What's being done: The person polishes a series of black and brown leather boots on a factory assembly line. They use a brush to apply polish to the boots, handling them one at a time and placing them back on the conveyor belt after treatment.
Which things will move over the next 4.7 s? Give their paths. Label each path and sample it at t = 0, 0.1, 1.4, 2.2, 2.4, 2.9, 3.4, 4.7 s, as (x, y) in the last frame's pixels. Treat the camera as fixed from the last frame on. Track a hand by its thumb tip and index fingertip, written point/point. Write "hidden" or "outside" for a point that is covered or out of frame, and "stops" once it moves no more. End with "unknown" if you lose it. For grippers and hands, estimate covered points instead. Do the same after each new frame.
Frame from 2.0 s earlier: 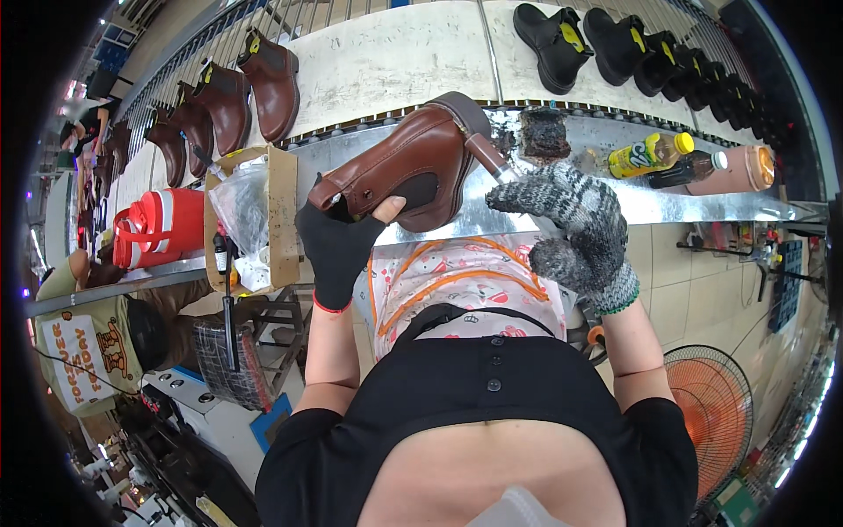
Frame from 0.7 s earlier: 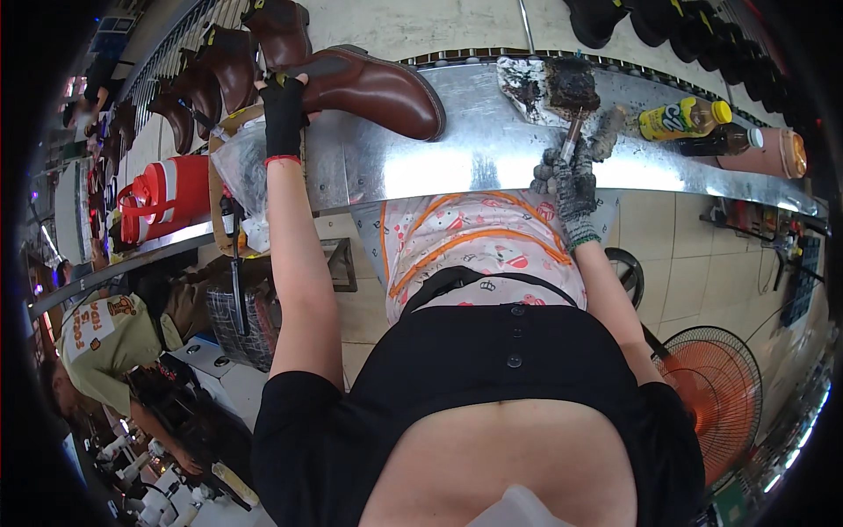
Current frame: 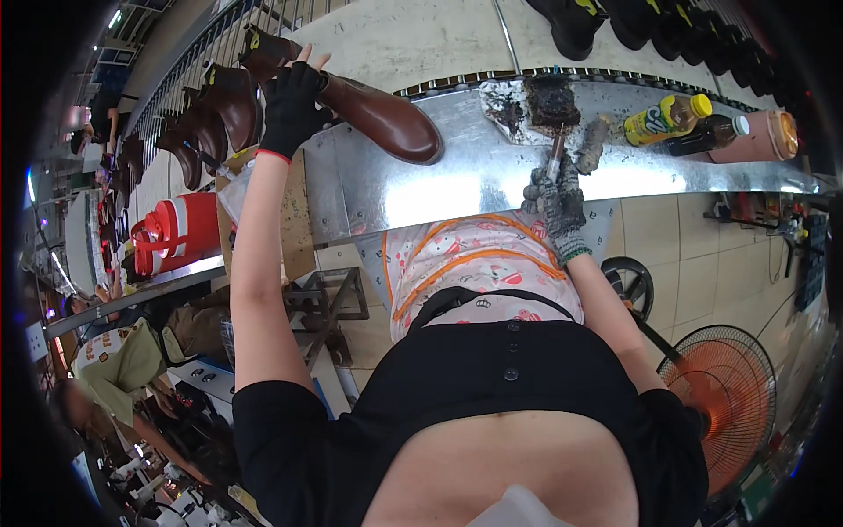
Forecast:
brown leather ankle boot: (369, 113) (379, 115) (380, 19) stops
small polish brush: (556, 152) (557, 149) (558, 155) (557, 151) (556, 155) (548, 159) stops
left hand: (328, 104)/(330, 61) (334, 99)/(347, 68) (430, 139)/(408, 113) unknown
right hand: (539, 176)/(553, 153) (538, 178)/(554, 151) (539, 178)/(551, 161) (540, 179)/(553, 154) (538, 179)/(548, 160) (534, 181)/(542, 170) (524, 186)/(535, 165) (525, 184)/(531, 172)

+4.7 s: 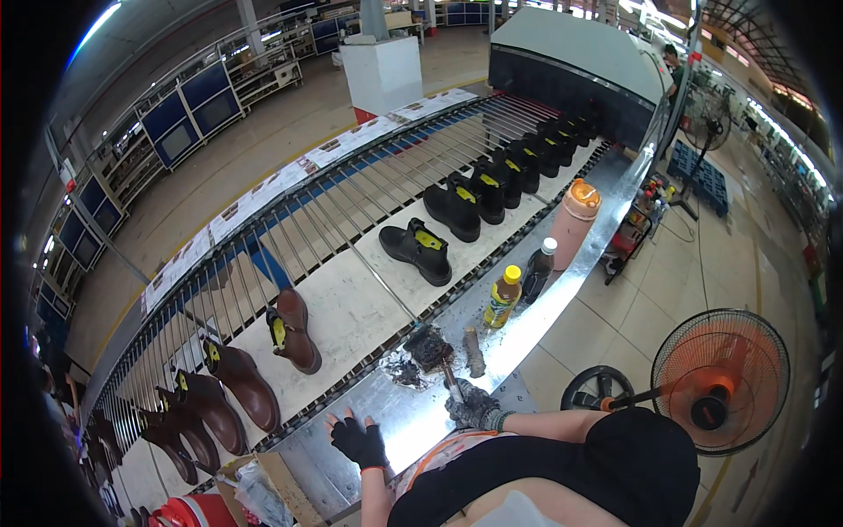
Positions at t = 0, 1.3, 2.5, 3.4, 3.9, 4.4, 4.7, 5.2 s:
open cardboard box of supplies: (263, 494) (263, 494) (263, 494) (272, 515) (277, 514) (276, 507) stops
left hand: (370, 423)/(346, 411) (378, 414)/(354, 404) (296, 427)/(279, 427) (266, 447)/(249, 445) (269, 444)/(254, 445) (245, 472)/(229, 480) (248, 513)/(247, 521) (254, 515)/(256, 522)
right hand: (449, 406)/(449, 393) (458, 397)/(456, 381) stops

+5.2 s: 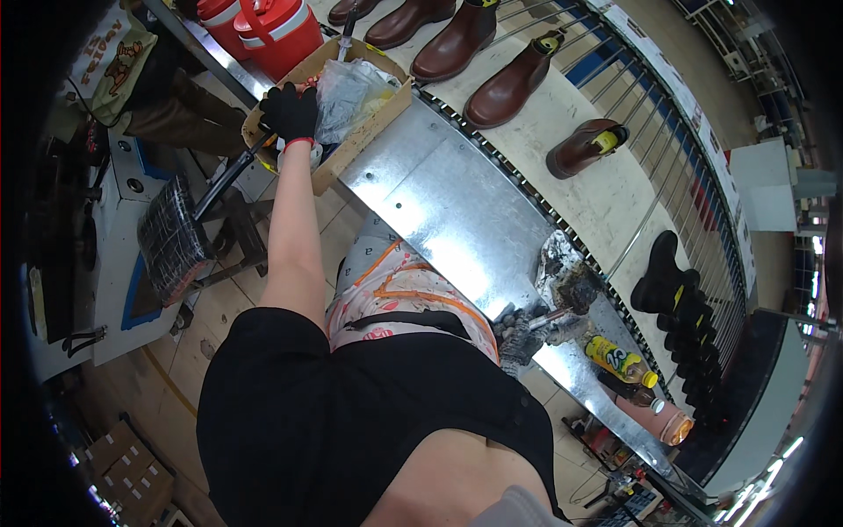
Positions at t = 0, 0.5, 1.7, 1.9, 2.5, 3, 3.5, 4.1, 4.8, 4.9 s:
pen-like tool with dark tip: (346, 37) (346, 37) (348, 44) (351, 44) (366, 64) (371, 70) stops
left hand: (309, 88)/(298, 93) (308, 85)/(298, 88) (329, 69)/(317, 66) (332, 67)/(318, 64) (334, 70)/(319, 67) (334, 72)/(314, 66) (332, 70)/(318, 64) (332, 71)/(321, 70) stops

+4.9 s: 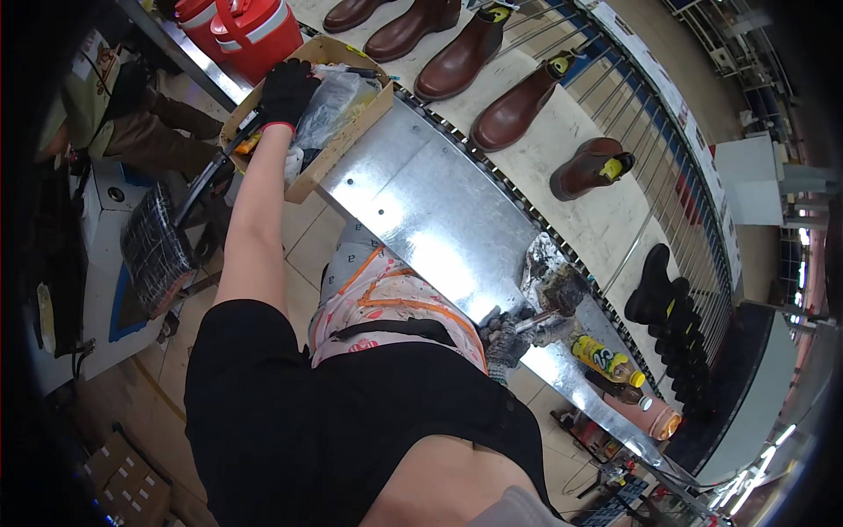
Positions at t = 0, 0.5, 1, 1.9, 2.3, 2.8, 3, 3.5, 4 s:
left hand: (319, 75)/(309, 70) (316, 72)/(303, 69) (309, 75)/(294, 69) (311, 70)/(299, 65) (314, 74)/(305, 66) (309, 88)/(291, 61) stops

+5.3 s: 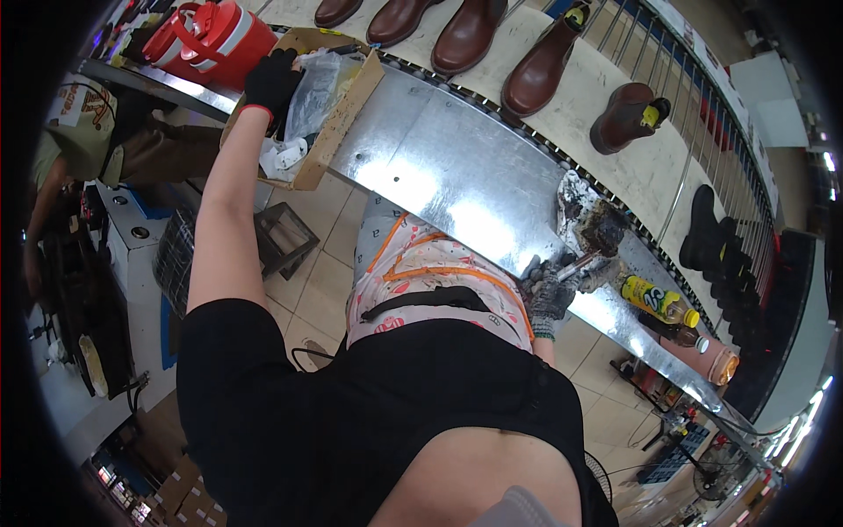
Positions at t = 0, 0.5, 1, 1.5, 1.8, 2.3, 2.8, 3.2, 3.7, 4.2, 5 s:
brown leather ankle boot: (543, 66) (543, 66) (548, 67) (539, 84) (488, 146) (484, 157) (485, 156) (505, 153) (531, 182) (539, 198) (538, 199)
small polish brush: (574, 267) (569, 267) (564, 271) (565, 267) (568, 261) (571, 265) (588, 271) (587, 274) (610, 263) (621, 226) (615, 223)
left hand: (300, 63)/(293, 55) (306, 43)/(291, 34) (560, 70)/(532, 43) (555, 74)/(526, 59) (504, 152)/(480, 115) (503, 51)/(520, 66) (532, 50)/(533, 95) (443, 26)/(502, 89) (399, 103)/(496, 164) (412, 124)/(507, 188) (417, 126)/(503, 185)
right hand: (548, 264)/(565, 258) (544, 265)/(561, 256) (537, 270)/(556, 258) (542, 264)/(551, 260) (541, 267)/(560, 255) (548, 270)/(556, 263) (566, 274)/(568, 268) (568, 286)/(586, 274) (596, 294)/(598, 282) (602, 307)/(617, 268) (600, 303)/(617, 263)

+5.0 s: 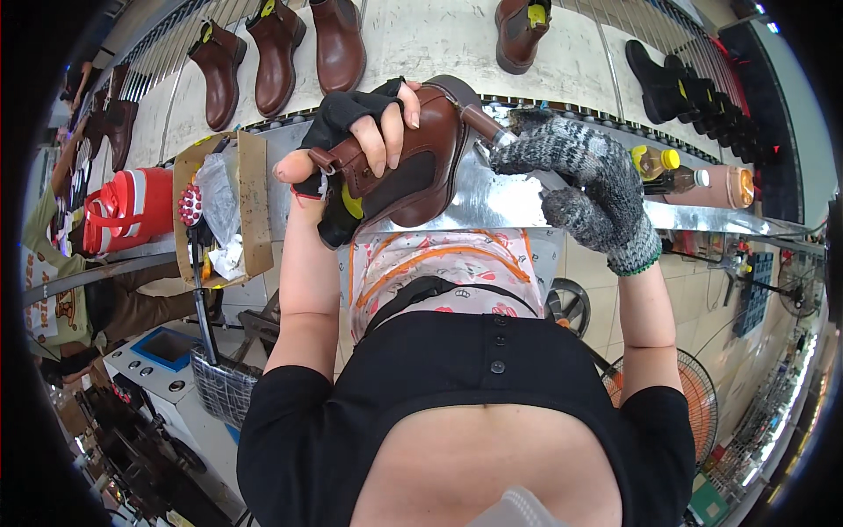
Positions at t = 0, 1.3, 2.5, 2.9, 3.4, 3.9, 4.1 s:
brown leather ankle boot: (403, 159) (338, 137) (343, 139) (346, 136) (356, 150) (385, 176) (393, 180)
small polish brush: (483, 126) (416, 152) (443, 174) (448, 173) (472, 158) stops
left hand: (260, 182)/(367, 170) (209, 129)/(264, 110) (214, 109)/(251, 84) (258, 101)/(259, 95) (298, 124)/(263, 123) (356, 184)/(307, 176) (369, 201)/(322, 187)
right hand: (526, 210)/(514, 160) (448, 165)/(430, 169) (469, 177)/(453, 179) (506, 160)/(459, 177) (497, 154)/(483, 150) (476, 167)/(495, 130) (474, 171)/(486, 134)

